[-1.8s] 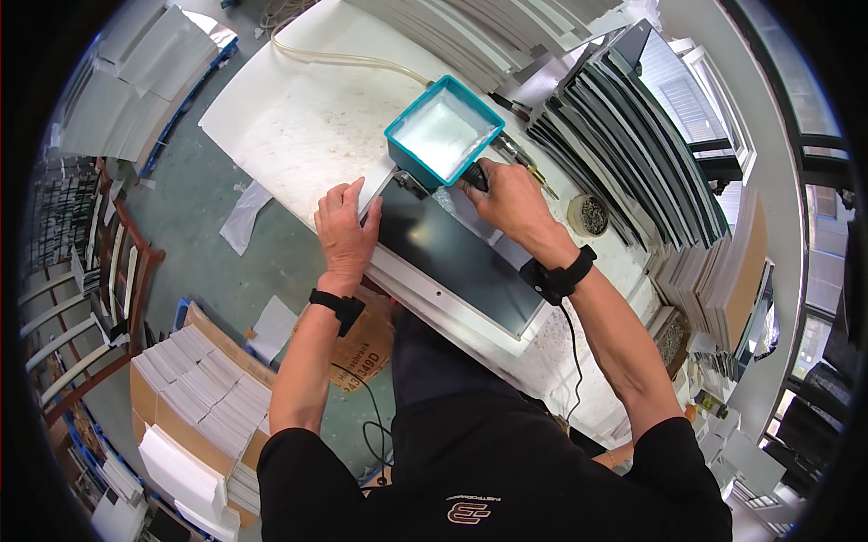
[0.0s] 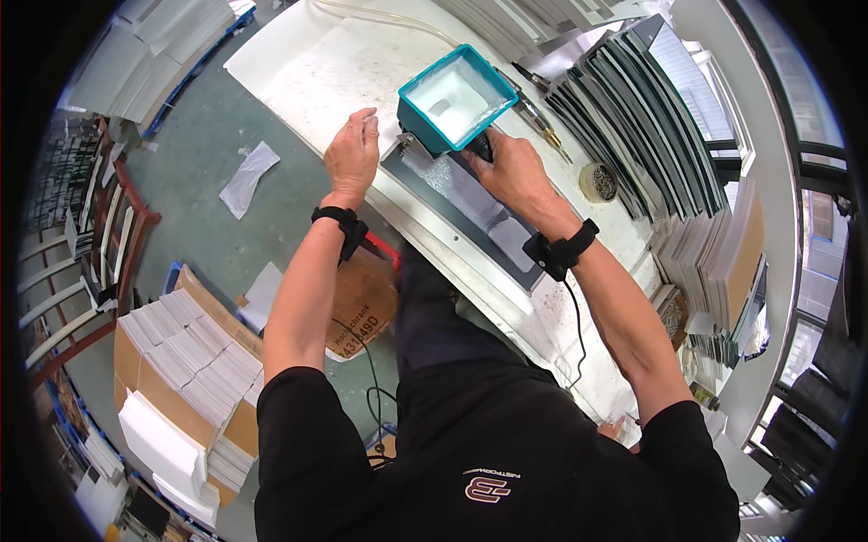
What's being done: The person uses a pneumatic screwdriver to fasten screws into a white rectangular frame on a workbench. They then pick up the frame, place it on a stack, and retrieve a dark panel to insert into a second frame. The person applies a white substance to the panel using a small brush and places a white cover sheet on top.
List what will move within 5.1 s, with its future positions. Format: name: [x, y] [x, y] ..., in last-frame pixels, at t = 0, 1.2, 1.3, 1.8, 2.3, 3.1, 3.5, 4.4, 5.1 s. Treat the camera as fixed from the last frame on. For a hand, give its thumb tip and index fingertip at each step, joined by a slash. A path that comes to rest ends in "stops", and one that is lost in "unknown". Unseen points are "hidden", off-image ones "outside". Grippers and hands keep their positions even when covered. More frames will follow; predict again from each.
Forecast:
teal glue roller applicator: [454, 104] [702, 346] [698, 373] [664, 374] [658, 373] stops
white backing board with brown underside: [743, 251] [743, 251] [743, 251] [743, 251] [743, 251] [743, 251] [743, 251] [756, 251] [769, 319]
left hand: [375, 119]/[371, 107] [368, 124]/[357, 113] [366, 122]/[356, 111] [358, 119]/[351, 107] [355, 121]/[350, 108] [469, 148]/[468, 111] [715, 295]/[727, 268] [714, 306]/[728, 279] [586, 395]/[598, 383]
right hand: [467, 157]/[485, 153] [669, 364]/[662, 370] [666, 383]/[659, 391] [634, 380]/[625, 388] [629, 379]/[618, 388] [640, 398]/[636, 404] [724, 329]/[724, 328] [772, 317]/[762, 317] [780, 375]/[782, 366]

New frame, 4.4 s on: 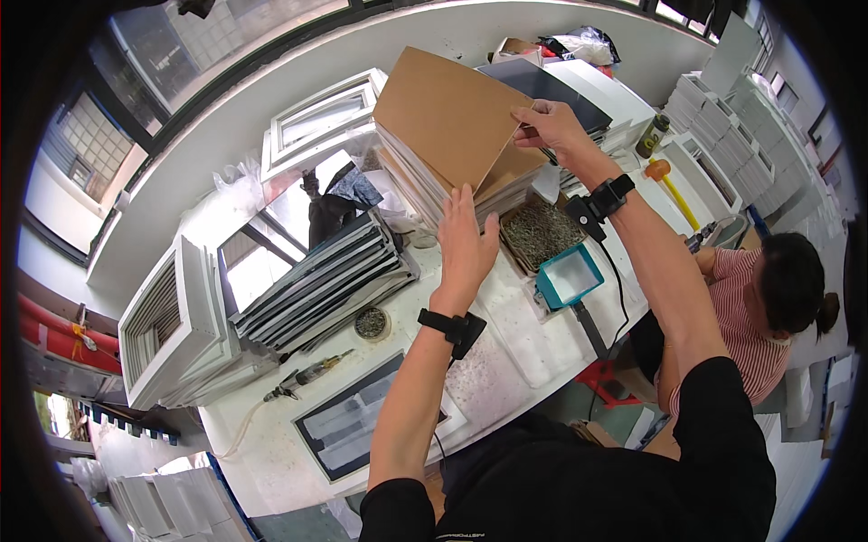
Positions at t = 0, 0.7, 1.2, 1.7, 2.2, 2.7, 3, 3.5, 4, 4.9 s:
white backing board with brown underside: [445, 119] [499, 137] [465, 315] [297, 457] [307, 476] [356, 493] [379, 477] [398, 391] stops
left hand: [491, 217]/[464, 190] [536, 414]/[538, 388] [491, 457]/[498, 437] [258, 538]/[260, 499] outside/[280, 534] [293, 524]/[297, 507] [308, 499]/[317, 482] [302, 480]/[296, 466] [318, 478]/[315, 470] [325, 484]/[321, 474]
right hand: [513, 108]/[517, 120] [573, 123]/[566, 108] [601, 322]/[596, 314] [391, 470]/[378, 477] [360, 494]/[340, 477] [412, 476]/[401, 469] [447, 443]/[427, 437] [458, 351]/[459, 325] [422, 345]/[426, 318] [422, 340]/[426, 315]

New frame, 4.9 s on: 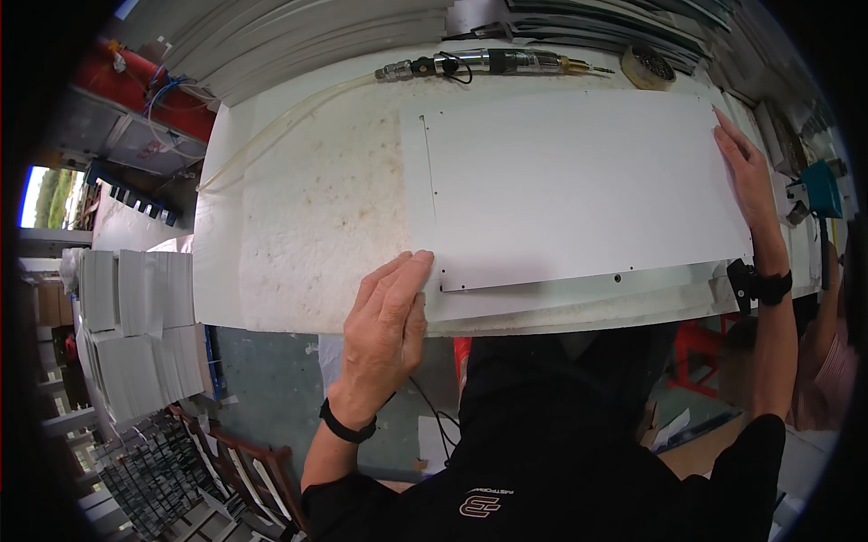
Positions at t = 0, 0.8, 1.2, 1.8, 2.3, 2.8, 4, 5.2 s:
white backing board with brown underside: [590, 190] [595, 184] [596, 195] [576, 193] [574, 192] [591, 181] [589, 185] [549, 192]
left hand: [412, 294]/[428, 261] [441, 288]/[452, 228] [452, 274]/[449, 150] [433, 281]/[439, 149] [421, 278]/[424, 150] [561, 250]/[580, 140] [598, 242]/[609, 129] [483, 292]/[481, 166]
right hand: [718, 130]/[711, 114] [717, 128]/[709, 112] [714, 130]/[707, 113] [677, 153]/[678, 136] [680, 212]/[680, 156] [681, 242]/[690, 185] [694, 257]/[692, 184] [592, 264]/[592, 156]

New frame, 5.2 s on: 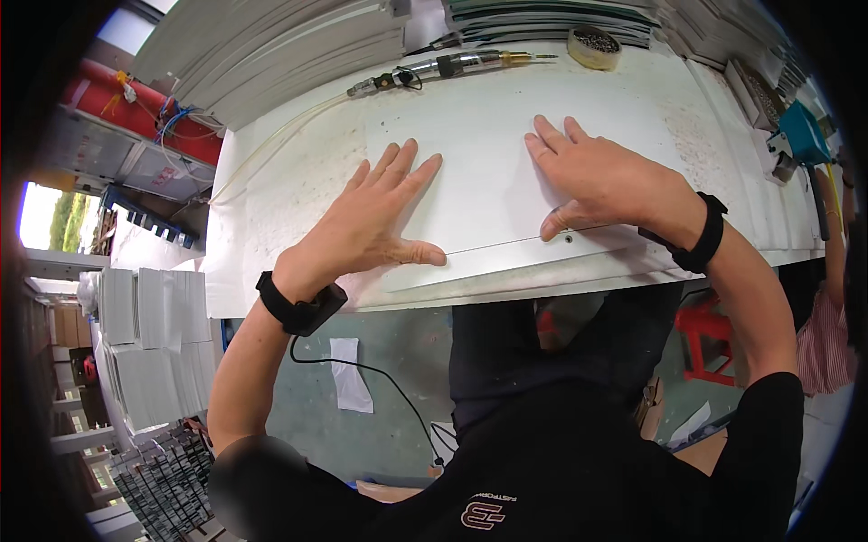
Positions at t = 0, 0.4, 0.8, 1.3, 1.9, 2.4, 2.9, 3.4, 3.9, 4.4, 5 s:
white backing board with brown underside: [505, 176] [505, 173] [511, 177] [519, 166] [525, 169] stops
pneumatic screwdriver with air hose: [448, 66] [448, 66] [448, 66] [448, 66] [448, 66] [433, 17] outside [682, 29] [676, 25] [677, 37] [701, 35]
handful of small screws: hidden hidden hidden hidden hidden hidden hidden hidden hidden [565, 110] [554, 130]
left hand: [444, 270]/[434, 159] [428, 270]/[428, 162] [432, 272]/[433, 167] [428, 213]/[400, 126] [295, 127]/[291, 116] [217, 30]/[224, 10] [583, 36]/[580, 31] [595, 54]/[592, 45] [583, 47]/[582, 44] [559, 119]/[560, 114] [523, 129]/[526, 122]
right hand: [552, 236]/[540, 136] [554, 238]/[540, 130] [525, 205]/[499, 105] [583, 177]/[586, 94] [517, 89]/[504, 32] [412, 43]/[409, 26] outside [686, 1]/[676, 2] [685, 7]/[672, 6] [684, 8]/[671, 7] outside

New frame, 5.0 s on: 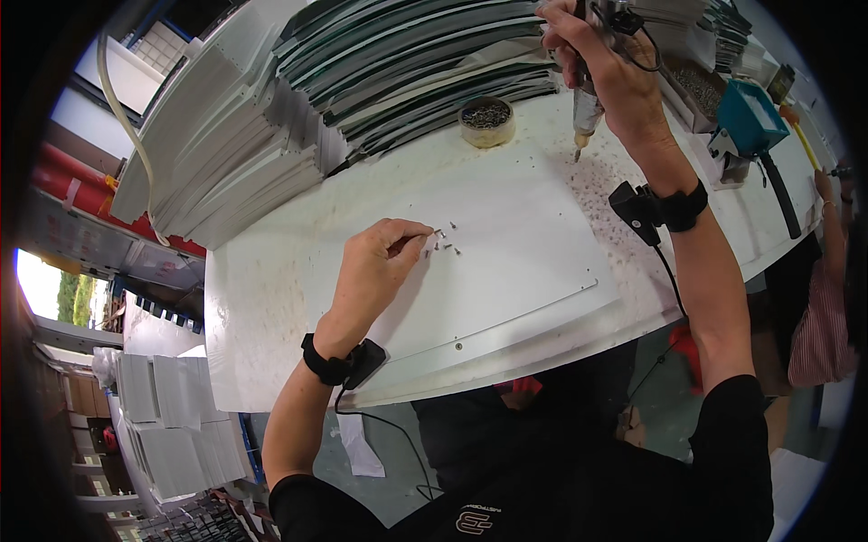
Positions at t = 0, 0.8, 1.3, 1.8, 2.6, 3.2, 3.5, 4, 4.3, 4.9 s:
pneumatic screwdriver with air hose: [591, 61] [555, 205] [502, 223] [451, 246] [417, 265] [300, 312] [273, 342] [282, 340] [284, 350] [299, 352]
small metal screw: [434, 233] [474, 329] [466, 333] [456, 338] [448, 336] [406, 334] [394, 334] [400, 334] [322, 386] [340, 375]
left hand: [419, 242]/[423, 232] [447, 346]/[445, 332] [425, 361]/[418, 342] [407, 372]/[399, 356] [398, 375]/[390, 358] [364, 372]/[348, 353] [347, 370]/[340, 348] [354, 375]/[342, 350] [369, 386]/[340, 357] [371, 385]/[348, 369]
right hand: [556, 8]/[550, 16] [523, 30]/[461, 118] [366, 104]/[352, 183] [258, 191]/[283, 236] [211, 257]/[249, 284] [135, 333]/[185, 325] [162, 367]/[194, 353] [170, 371]/[208, 360] [172, 372]/[205, 363] [208, 377]/[229, 362]

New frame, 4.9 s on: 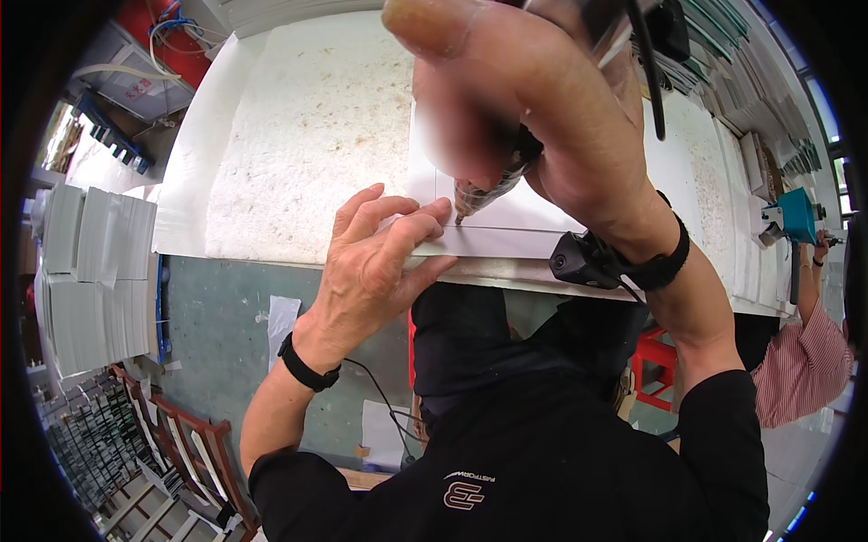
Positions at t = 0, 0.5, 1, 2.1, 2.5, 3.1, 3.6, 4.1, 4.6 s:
pneumatic screwdriver with air hose: [509, 146] [579, 114] [755, 109] [779, 126] [782, 132] [776, 120] [740, 71] [710, 50] outside
small metal screw: hidden hidden hidden hidden hidden [598, 140] [559, 138] [544, 129] [457, 62]
left hand: [440, 258]/[439, 223] [441, 254]/[442, 213] [575, 148]/[575, 129] [587, 140]/[595, 123] [596, 135]/[604, 131] [591, 140]/[588, 133] [555, 133]/[550, 127] [539, 129]/[530, 117] [436, 75]/[440, 53]
right hand: [378, 43]/[384, 76] outside/[477, 17] unknown

